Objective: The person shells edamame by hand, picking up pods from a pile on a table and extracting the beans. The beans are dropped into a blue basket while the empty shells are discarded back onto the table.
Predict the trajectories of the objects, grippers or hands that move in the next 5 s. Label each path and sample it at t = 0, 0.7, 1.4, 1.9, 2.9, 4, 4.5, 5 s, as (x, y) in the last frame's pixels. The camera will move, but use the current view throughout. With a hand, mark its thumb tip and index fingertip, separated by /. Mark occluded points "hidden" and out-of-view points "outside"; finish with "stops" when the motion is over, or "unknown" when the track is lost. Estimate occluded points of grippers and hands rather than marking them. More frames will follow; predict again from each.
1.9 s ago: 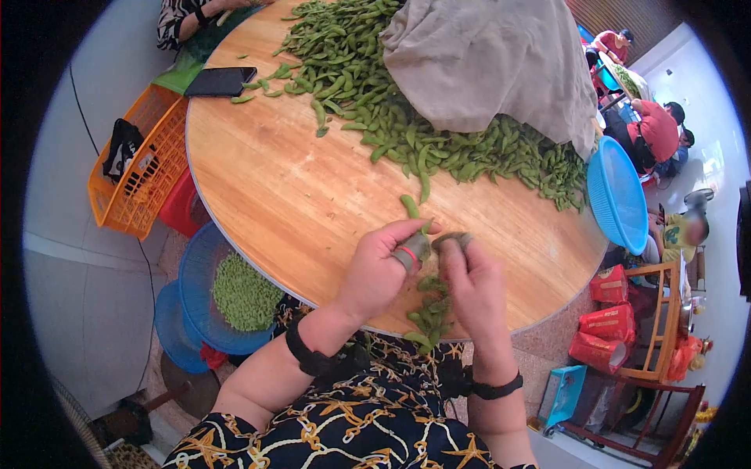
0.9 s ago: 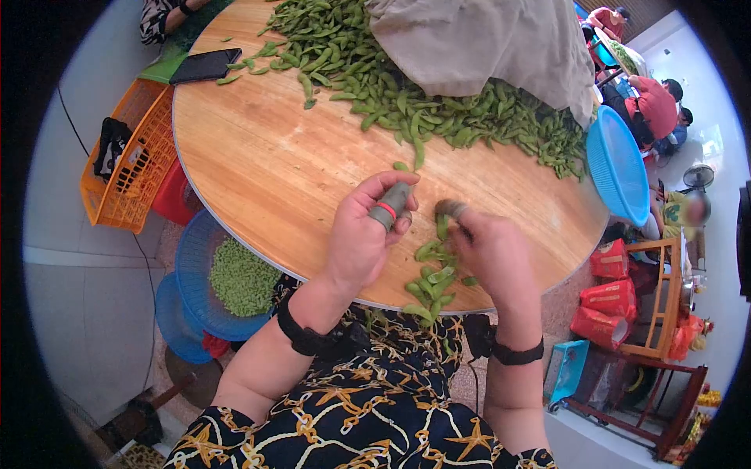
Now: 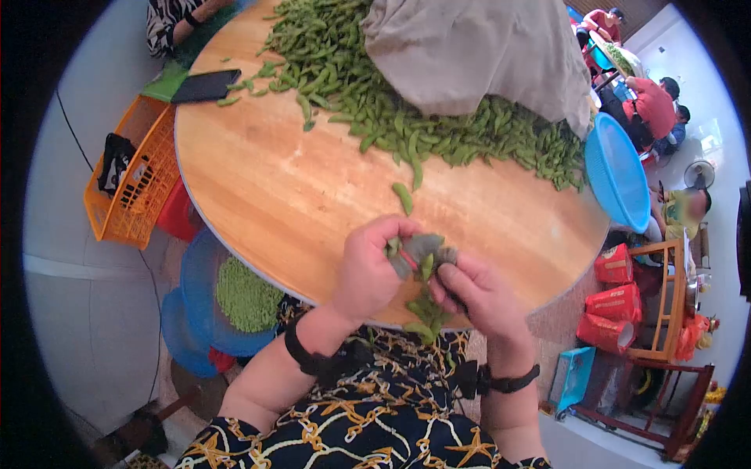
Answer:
green edamame pod: (404, 198) (404, 198) (404, 198) (411, 212) (427, 244) (403, 220) hidden hidden
green edamame pod: (418, 176) (418, 176) (418, 176) (418, 176) (418, 176) hidden (420, 229) (427, 249)
green edamame pod: (428, 266) (424, 235) (427, 237) (423, 268) hidden hidden hidden hidden
handful of shelled beans: (394, 246) (405, 242) (398, 241) (393, 240) (399, 249) hidden (413, 269) (389, 240)
left hand: (428, 244)/(423, 241) (437, 246)/(430, 231) (415, 236)/(427, 216) (411, 233)/(420, 222) (434, 254)/(437, 243) (395, 225)/(403, 207) (442, 291)/(447, 279) (420, 239)/(423, 226)
right hand: (443, 270)/(435, 285) (442, 246)/(439, 249) (441, 234)/(441, 248) (438, 228)/(441, 222) (444, 260)/(435, 274) (437, 209)/(441, 201) (440, 236)/(440, 224) (445, 250)/(438, 270)

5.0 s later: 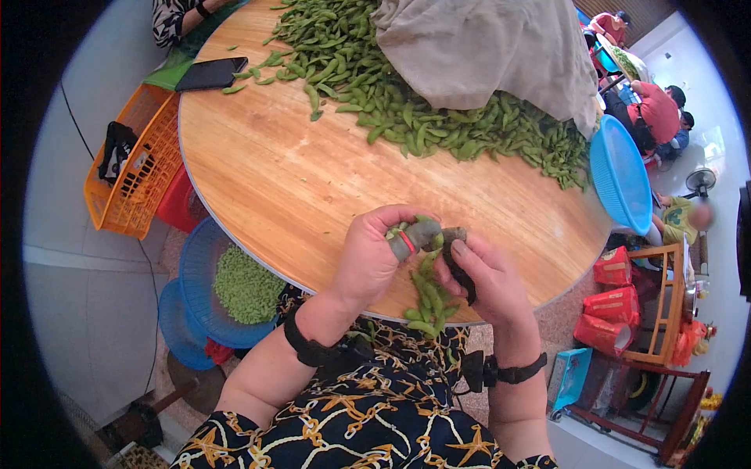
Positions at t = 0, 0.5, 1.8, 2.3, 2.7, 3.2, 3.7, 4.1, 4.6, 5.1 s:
green edamame pod: (435, 242) (436, 261) (446, 227) (448, 217) hidden hidden hidden hidden hidden hidden
pile of empty edamame shells: (431, 300) (431, 300) (431, 300) (431, 300) (416, 314) (403, 302) (420, 306) (457, 355) hidden hidden
handful of shelled beans: (397, 231) hidden (413, 239) (396, 254) (289, 245) hidden hidden hidden hidden hidden
bunch of edamame pods: hidden hidden hidden hidden hidden (498, 143) (450, 173) (457, 192) stops
green edamame pod: hidden hidden hidden hidden hidden hidden hidden hidden (470, 240) (460, 253)
left hand: (429, 232)/(431, 218) (428, 233)/(436, 235) (437, 239)/(437, 219) (419, 224)/(423, 214) (283, 208)/(299, 184) (208, 250)/(213, 240) (407, 289)/(424, 265) (448, 334)/(467, 322) (463, 279)/(484, 253) (450, 252)/(452, 246)
right hand: (453, 244)/(445, 263) (452, 258)/(438, 272) (453, 242)/(450, 235) (470, 222)/(462, 227) (456, 317)/(454, 307) (498, 174)/(500, 167) (472, 184)/(479, 172) (490, 231)/(499, 218) (485, 246)/(482, 250) (467, 264)/(457, 285)

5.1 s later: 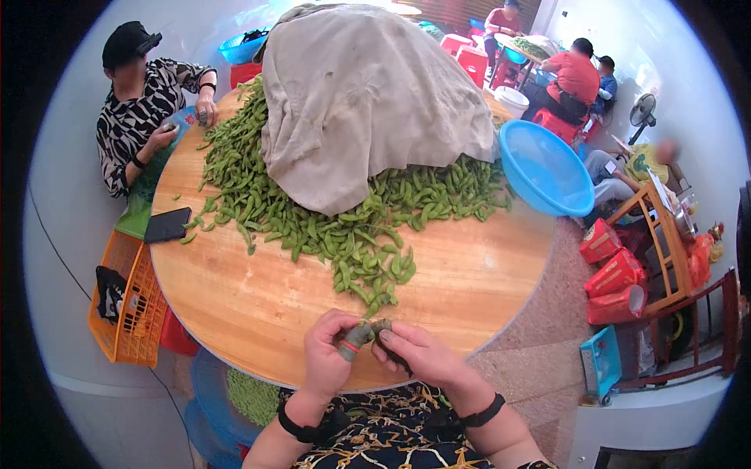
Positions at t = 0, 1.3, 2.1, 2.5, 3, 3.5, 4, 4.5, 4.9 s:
green edamame pod: (373, 329) (365, 355) (375, 338) (385, 358) hidden hidden hidden hidden hidden
green edamame pod: hidden (360, 318) (360, 318) (360, 318) (367, 312) (367, 326) (368, 343) (355, 332) (371, 370)
left hand: (365, 332)/(365, 327) (360, 351)/(364, 346) (372, 347)/(368, 312) (377, 357)/(386, 340) (317, 309)/(322, 298) (356, 335)/(360, 331) (367, 346)/(365, 343) (359, 335)/(363, 321) (370, 354)/(378, 341)
right hand: (381, 337)/(382, 354) (376, 352)/(376, 364) (384, 343)/(389, 335) (395, 346)/(393, 348) (376, 317)/(385, 310) (375, 341)/(377, 347) (377, 348)/(376, 363) (383, 330)/(380, 338) (392, 308)/(400, 307)

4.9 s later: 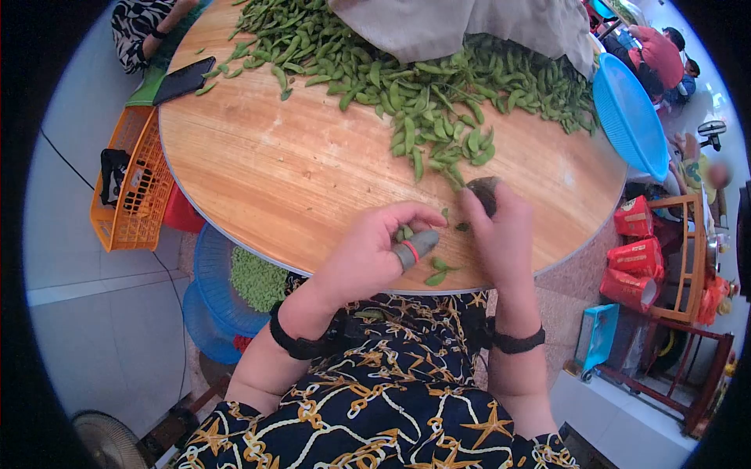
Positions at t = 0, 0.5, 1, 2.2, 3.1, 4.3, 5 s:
green edamame pod: (453, 181) (446, 207) (427, 223) (458, 269) hidden hidden hidden
green edamame pod: hidden hidden hidden hidden (432, 174) (435, 171) (432, 223)
left hand: (428, 246)/(442, 231) (440, 213)/(447, 195) (433, 208)/(429, 206) (447, 258)/(466, 251) (428, 214)/(432, 209) (382, 185)/(395, 174) (430, 213)/(435, 201)
right hand: (466, 192)/(473, 193) (462, 207)/(458, 218) (448, 231)/(443, 256) (451, 182)/(473, 189) (448, 225)/(439, 250) (440, 175)/(460, 180) (444, 231)/(441, 238)

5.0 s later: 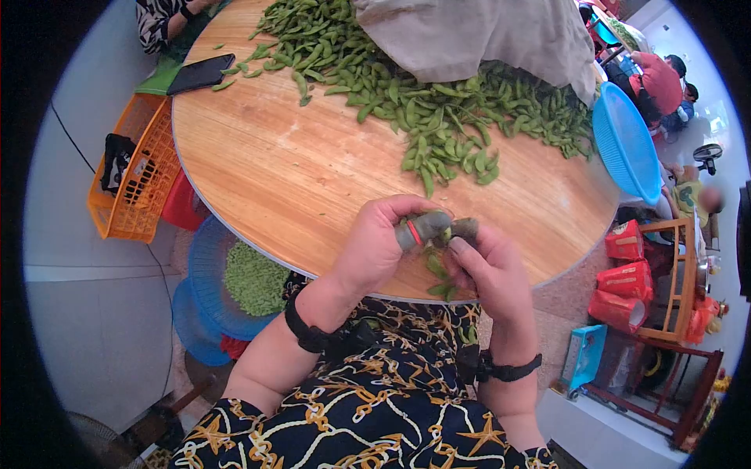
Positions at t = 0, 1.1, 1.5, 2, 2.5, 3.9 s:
green edamame pod: (444, 234) (437, 222) (449, 222) (443, 259) hidden hidden
left hand: (443, 225)/(446, 215) (448, 235)/(436, 200) (449, 238)/(448, 200) (451, 233)/(450, 236) (441, 234)/(429, 219) (417, 237)/(434, 205)
right hand: (454, 242)/(449, 249) (453, 237)/(449, 244) (463, 236)/(454, 244) (451, 260)/(454, 274) (445, 237)/(440, 238) (440, 220)/(444, 227)

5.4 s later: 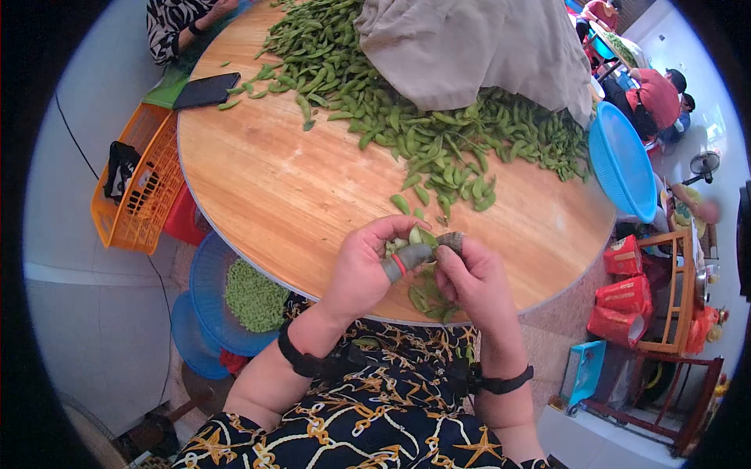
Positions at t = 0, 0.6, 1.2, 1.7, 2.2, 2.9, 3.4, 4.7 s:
green edamame pod: (419, 213) (413, 228) (412, 242) (414, 244) (414, 236) hidden hidden hidden
green edamame pod: (400, 203) (400, 203) (400, 203) (400, 203) (400, 203) (400, 203) (415, 234) (425, 282)
pile of empty edamame shells: (432, 299) (432, 299) (432, 299) (432, 299) (432, 299) (440, 281) (435, 311) (435, 311)
handful of shelled beans: (395, 246) (388, 261) (383, 252) hidden hidden (350, 228) hidden hidden
left hand: (425, 251)/(423, 226) (407, 267)/(417, 247) (415, 250)/(411, 249) (429, 257)/(431, 252) (402, 244)/(409, 217) (346, 196)/(353, 187) (394, 230)/(407, 206) (422, 283)/(420, 271)
right hand: (437, 254)/(434, 264) (433, 240)/(439, 234) (446, 266)/(435, 290) (431, 269)/(425, 283) (434, 242)/(429, 256) (401, 320)/(398, 303) (420, 241)/(419, 249) (432, 278)/(422, 291)

